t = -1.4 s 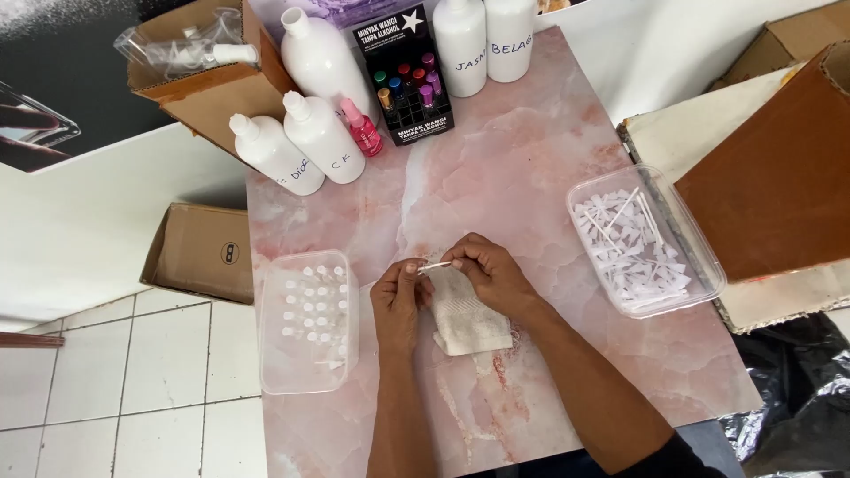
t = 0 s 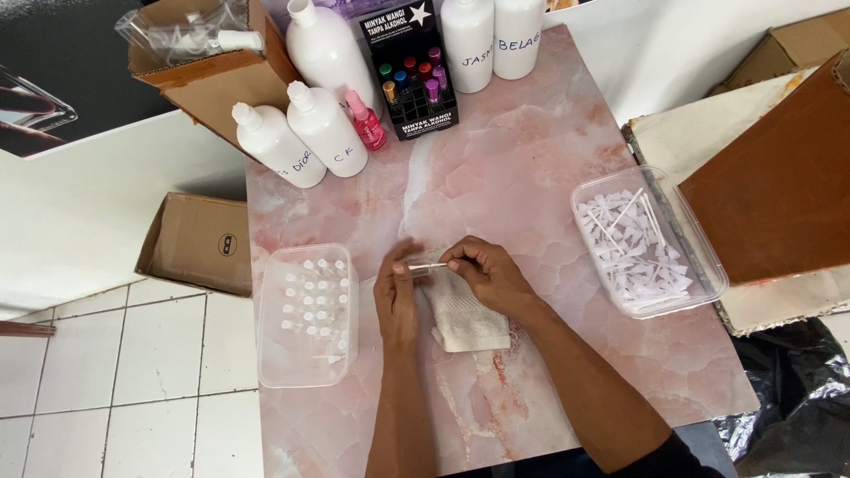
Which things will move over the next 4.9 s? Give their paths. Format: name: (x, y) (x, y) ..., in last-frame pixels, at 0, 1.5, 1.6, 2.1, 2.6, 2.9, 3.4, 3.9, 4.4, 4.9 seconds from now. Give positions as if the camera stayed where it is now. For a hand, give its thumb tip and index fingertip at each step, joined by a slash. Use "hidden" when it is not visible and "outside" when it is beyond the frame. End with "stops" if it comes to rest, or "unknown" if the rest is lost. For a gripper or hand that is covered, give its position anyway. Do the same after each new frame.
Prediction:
left hand: (393, 261)/(413, 240) (419, 268)/(418, 255) (416, 267)/(416, 255) (411, 259)/(420, 267) (415, 274)/(405, 248) (422, 274)/(418, 254) (413, 265)/(411, 249) (402, 255)/(416, 253) (423, 268)/(421, 251) (408, 260)/(416, 252)

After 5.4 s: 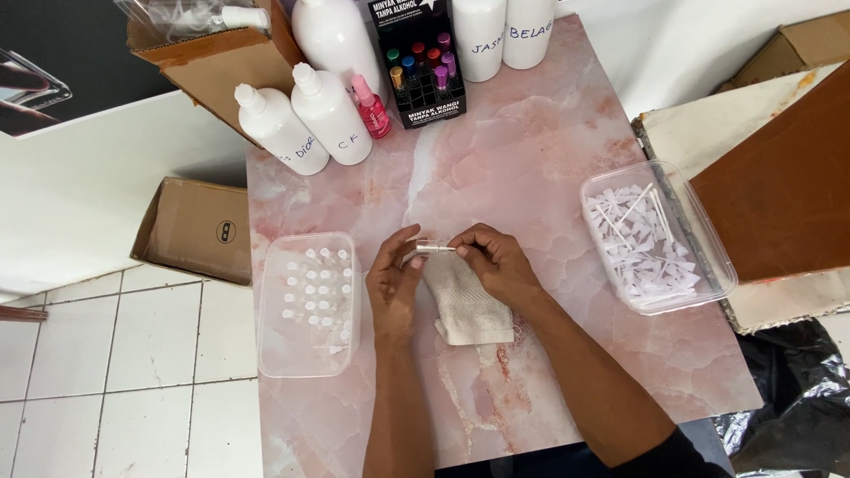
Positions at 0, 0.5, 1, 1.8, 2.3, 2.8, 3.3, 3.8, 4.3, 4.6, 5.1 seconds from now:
left hand: (420, 254)/(411, 228) (412, 254)/(417, 240) (404, 243)/(436, 259) (414, 248)/(424, 250) (428, 262)/(424, 238) (411, 251)/(418, 244) (409, 252)/(408, 225) (419, 253)/(423, 238) (395, 246)/(426, 244) (431, 258)/(424, 236) (438, 266)/(427, 239)

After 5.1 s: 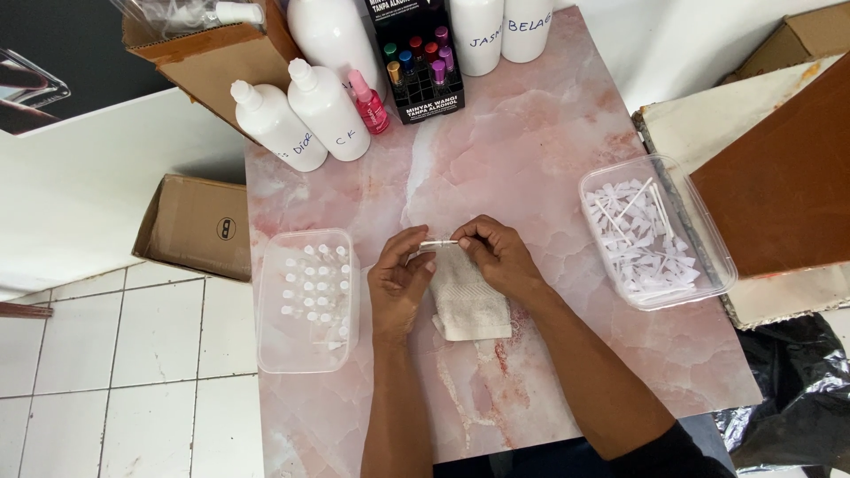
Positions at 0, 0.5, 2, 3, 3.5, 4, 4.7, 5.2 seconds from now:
white cotton swab: (445, 242) (445, 244) (441, 248) (441, 246) (442, 246) (456, 239) (457, 246) (508, 199)
small clear glass vial: (428, 244) (417, 248) (423, 251) (423, 247) (417, 249) (436, 247) (447, 255) (438, 242)
left hand: (436, 262)/(424, 235) (419, 251)/(418, 236) (399, 245)/(414, 228) (399, 245)/(416, 230) (411, 248)/(417, 237) (440, 252)/(435, 236) (460, 258)/(450, 242) (448, 254)/(441, 233)
right hand: (461, 240)/(452, 244) (469, 242)/(461, 246) (458, 250)/(448, 254) (457, 249)/(450, 251) (465, 246)/(456, 251) (454, 239)/(456, 232) (451, 244)/(451, 240) (508, 202)/(505, 206)

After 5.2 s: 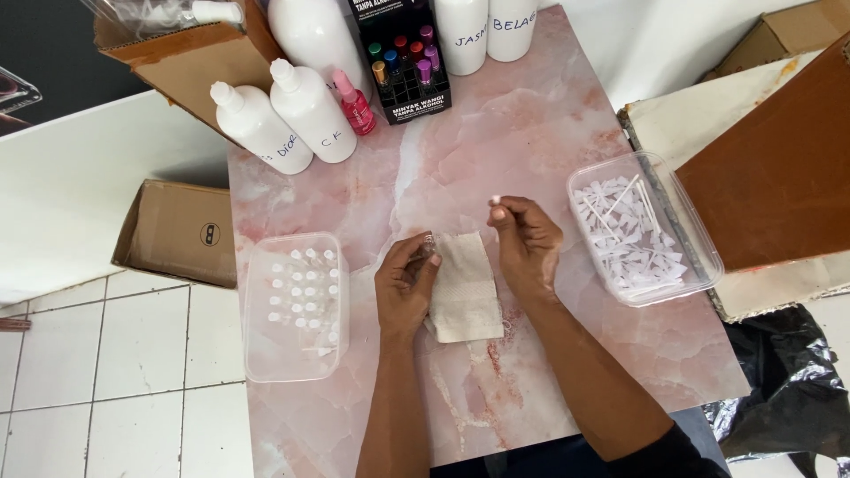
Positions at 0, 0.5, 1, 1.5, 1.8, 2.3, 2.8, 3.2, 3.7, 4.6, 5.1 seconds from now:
white cotton swab: (497, 200) (436, 240) (438, 243) (445, 253) (450, 242) (488, 206) (494, 203) stops
small clear glass vial: (428, 246) (413, 258) (422, 255) (435, 262) (430, 260) (414, 249) (402, 251) (411, 266) (408, 275) hidden hidden
beige cloth: (464, 289) (464, 289) (464, 289) (464, 289) (464, 289) (464, 289) (464, 289) (453, 303) (429, 322) (443, 303) (437, 304)
left hand: (438, 257)/(430, 236) (433, 258)/(420, 232) (440, 260)/(430, 241) (445, 264)/(445, 248) (446, 263)/(439, 247) (433, 253)/(419, 236) (417, 253)/(400, 239) (422, 269)/(411, 251) (421, 275)/(412, 257) (432, 274)/(431, 265) (427, 271)/(428, 264)
right hand: (497, 204)/(494, 207) (458, 236)/(441, 236) (449, 239)/(440, 231) (448, 243)/(443, 240) (457, 226)/(462, 224) (494, 200)/(501, 198) (484, 220)/(491, 217) (473, 264)/(479, 258) (449, 255)/(426, 258) (453, 254)/(445, 280) (431, 284)/(419, 280)

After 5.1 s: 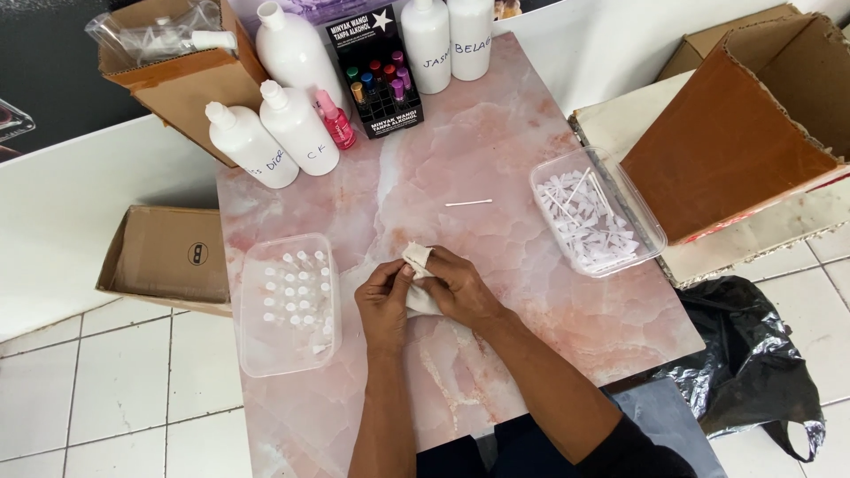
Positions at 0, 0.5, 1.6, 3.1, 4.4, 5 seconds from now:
small clear glass vial: hidden (389, 257) (386, 269) (411, 256) hidden hidden
beige cloth: (421, 278) (434, 252) (428, 261) stops
left hand: (411, 266)/(411, 260) (375, 260)/(380, 251) (399, 257)/(398, 273) (422, 265)/(397, 236) (570, 243)/(568, 224) (560, 225)/(566, 213)
right hand: (415, 276)/(404, 272) (437, 247)/(441, 229) (443, 241)/(443, 221) (433, 262)/(427, 248) (586, 233)/(569, 222) (578, 215)/(566, 204)

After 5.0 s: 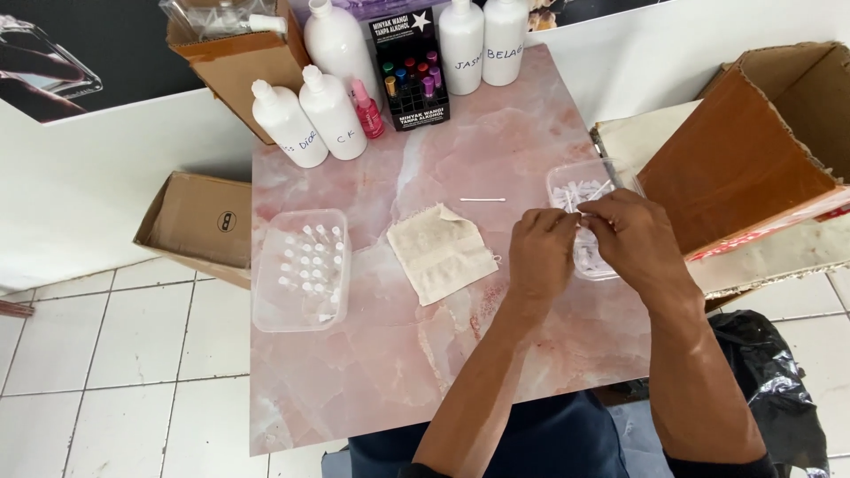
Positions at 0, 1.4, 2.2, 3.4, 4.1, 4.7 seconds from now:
small white plastic stopper: (580, 215) (453, 207) (432, 210) (419, 218) hidden hidden
left hand: (571, 229)/(578, 218) (424, 241)/(419, 224) (436, 237)/(421, 217) stops
right hand: (588, 219)/(578, 207) (450, 212)/(448, 204) (431, 213)/(431, 204) (427, 221)/(417, 221) stops

